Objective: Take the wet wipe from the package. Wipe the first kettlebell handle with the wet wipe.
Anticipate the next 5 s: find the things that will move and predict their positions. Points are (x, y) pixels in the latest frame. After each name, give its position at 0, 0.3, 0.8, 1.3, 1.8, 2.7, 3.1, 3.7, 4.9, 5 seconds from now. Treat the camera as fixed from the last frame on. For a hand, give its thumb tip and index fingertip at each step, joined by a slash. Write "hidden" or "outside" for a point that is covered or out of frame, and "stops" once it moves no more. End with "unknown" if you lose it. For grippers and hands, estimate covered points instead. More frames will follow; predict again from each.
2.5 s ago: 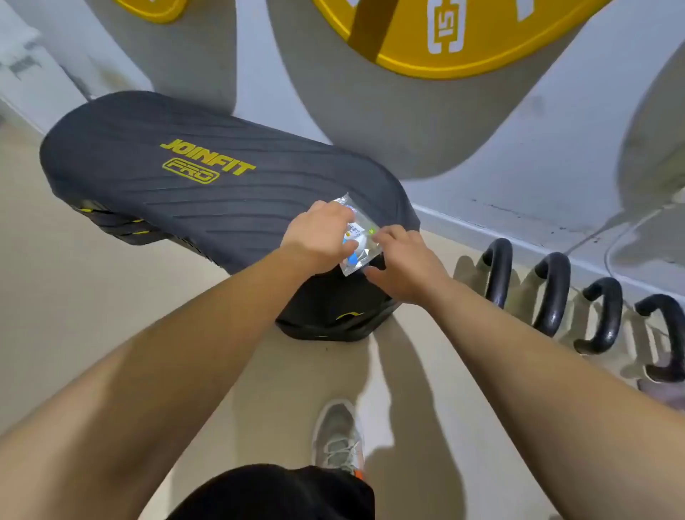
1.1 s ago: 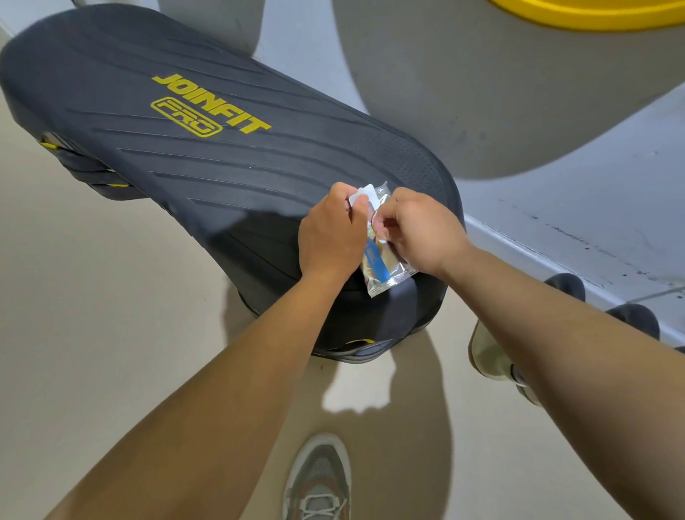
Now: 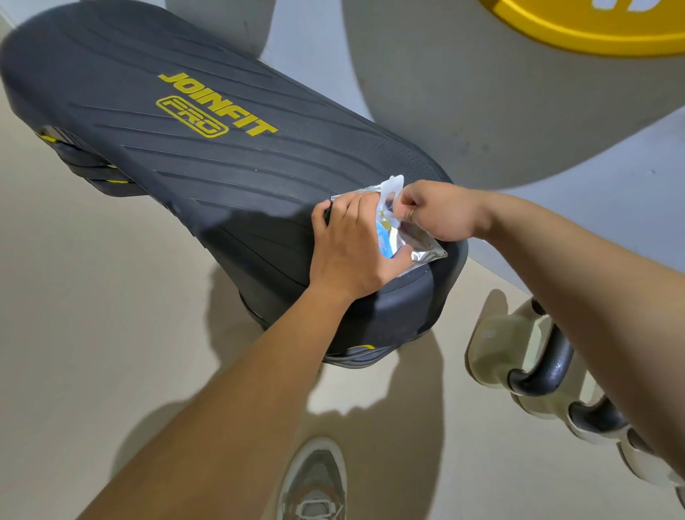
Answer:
white wet wipe: hidden hidden (390, 207) (411, 200) (457, 283) (523, 333) outside outside outside outside
left hand: (410, 245)/(378, 209) (406, 243)/(377, 211) (409, 239)/(382, 206) (407, 240)/(376, 212) (400, 244)/(389, 221) (424, 285)/(401, 231) outside/(635, 304) outside outside outside
right hand: (406, 209)/(419, 233) (398, 222)/(395, 221) (403, 213)/(398, 222) (449, 190)/(444, 181) (421, 233)/(413, 231) (504, 269)/(523, 280) outside outside outside outside

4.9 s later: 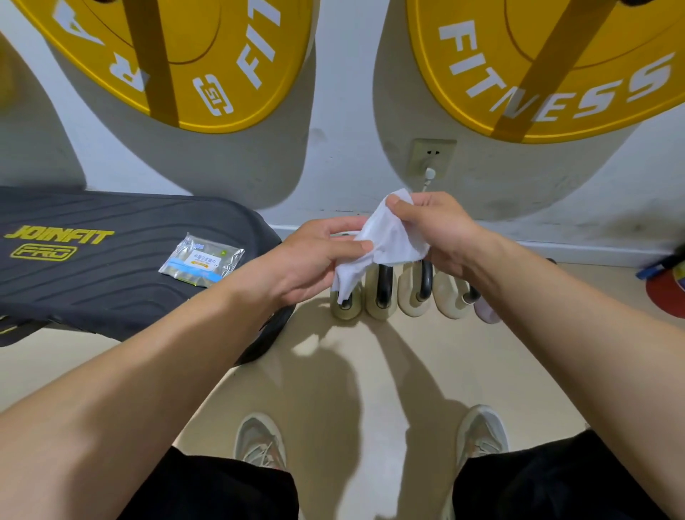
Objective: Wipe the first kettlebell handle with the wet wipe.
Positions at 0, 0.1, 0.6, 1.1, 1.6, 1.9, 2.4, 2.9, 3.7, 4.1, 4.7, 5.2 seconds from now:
white wet wipe: (381, 242) (379, 244) (356, 237) (351, 257) (346, 259) (335, 257) (336, 254) (340, 270) (338, 268) (339, 264) (347, 283) (353, 290)
left hand: (370, 251)/(377, 229) (369, 254)/(376, 235) (333, 201)/(347, 218) (333, 256)/(325, 252) (329, 256)/(319, 249) (329, 254)/(320, 245) (319, 265)/(333, 267) (318, 274)/(336, 273) (319, 272)/(339, 269) (315, 269)/(336, 269) (331, 277)/(322, 271) (364, 286)/(351, 287)
right hand: (388, 202)/(380, 220) (386, 200)/(379, 219) (377, 189)/(376, 227) (365, 236)/(369, 242) (369, 246)/(379, 232) (342, 255)/(350, 254) (326, 239)/(326, 254) (331, 266)/(340, 270) (327, 256)/(333, 263) (330, 259)/(336, 265) (329, 292)/(338, 284) (361, 321)/(365, 297)

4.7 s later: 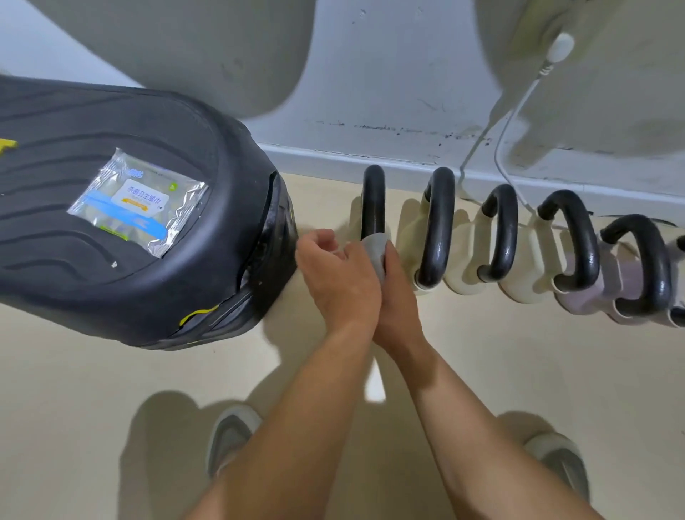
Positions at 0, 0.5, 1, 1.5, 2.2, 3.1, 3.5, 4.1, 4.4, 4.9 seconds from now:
white wet wipe: (375, 253) (382, 259) (387, 255) (374, 275) (376, 274) (382, 263) (386, 227) (385, 197) (364, 197) (373, 163)
left hand: (349, 240)/(333, 229) (401, 255)/(379, 254) (391, 242)/(377, 231) (389, 248)/(378, 257) (395, 254)/(370, 251) (396, 255)/(374, 247) (396, 210)/(378, 205) (392, 162)/(377, 180) (357, 138)/(358, 180) (313, 119)/(351, 163)
right hand: (342, 270)/(358, 251) (390, 308)/(400, 269) (397, 316)/(393, 300) (395, 334)/(392, 318) (398, 322)/(384, 305) (417, 336)/(406, 317) (392, 254)/(392, 236) (364, 236)/(366, 241) (382, 239)/(402, 221) (397, 166)/(396, 175)

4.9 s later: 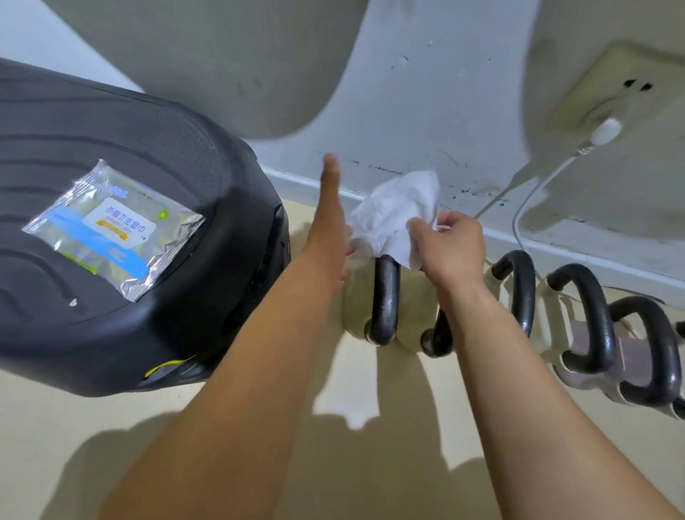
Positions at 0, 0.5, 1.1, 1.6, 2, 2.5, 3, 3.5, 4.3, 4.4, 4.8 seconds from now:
white wet wipe: (394, 217) (372, 224) (377, 227) (380, 229) (377, 220) (384, 240) (383, 268) (393, 231) (384, 210) (386, 210) (393, 226)
left hand: (337, 163)/(367, 210) (349, 224)/(375, 228) (332, 268)/(348, 263) (341, 228)/(351, 216) (359, 225)/(371, 223) (341, 222)/(365, 226) (360, 216)/(369, 217) (387, 224)/(403, 206) (375, 215)/(391, 224) (382, 210)/(389, 229) (391, 213)/(388, 228)
right hand: (418, 222)/(417, 232) (370, 218)/(370, 226) (369, 232)/(373, 235) (366, 260)/(384, 230) (371, 215)/(367, 223) (389, 214)/(372, 235) (385, 258)/(376, 264) (419, 194)/(375, 207) (425, 172)/(373, 195) (442, 181)/(385, 195) (439, 241)/(424, 222)

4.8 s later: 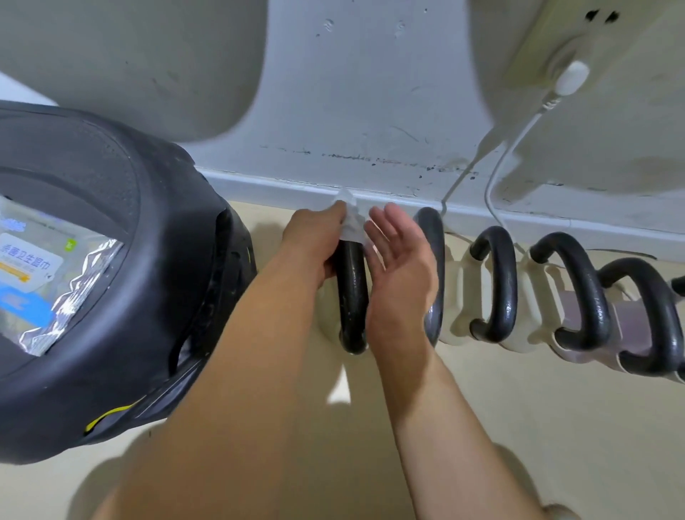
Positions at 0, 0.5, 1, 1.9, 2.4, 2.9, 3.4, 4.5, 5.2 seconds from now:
white wet wipe: (351, 219) (352, 216) (345, 194) (335, 197) (335, 203) (323, 227) (339, 215) (345, 229) (336, 218)
left hand: (346, 205)/(347, 222) (336, 203)/(366, 226) (346, 211)/(357, 220) (333, 202)/(338, 219) (343, 216)/(345, 193) (305, 199)/(338, 209) (315, 186)/(343, 219) (325, 217)/(343, 233) (299, 240)/(313, 238)
right hand: (400, 230)/(383, 210) (382, 270)/(356, 283) (381, 269)/(355, 285) (370, 270)/(362, 255) (348, 210)/(333, 233) (363, 188)/(317, 230) (365, 184)/(328, 231) (361, 227)/(351, 264) (337, 191)/(316, 221)

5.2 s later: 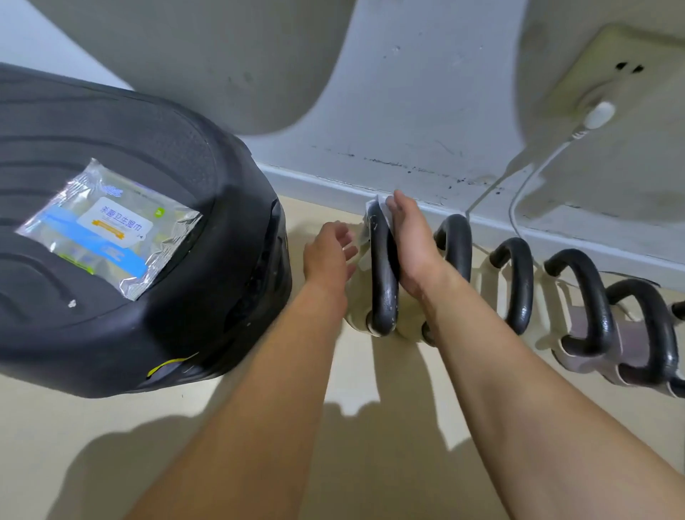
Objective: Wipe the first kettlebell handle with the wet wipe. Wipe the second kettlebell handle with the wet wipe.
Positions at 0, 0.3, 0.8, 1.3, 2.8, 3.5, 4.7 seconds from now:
white wet wipe: (380, 214) (382, 221) (378, 221) (389, 225) (390, 315) outside (453, 266)
left hand: (345, 230)/(357, 230) (345, 221)/(361, 220) (346, 193)/(360, 195) (344, 216)/(350, 227) (411, 313)/(396, 306) (583, 208)/(681, 215) (439, 298)/(443, 279)
right hand: (385, 191)/(361, 216) (387, 198)/(379, 233) (397, 168)/(364, 207) (407, 248)/(393, 250) (427, 325)/(412, 330) outside (455, 280)/(447, 288)

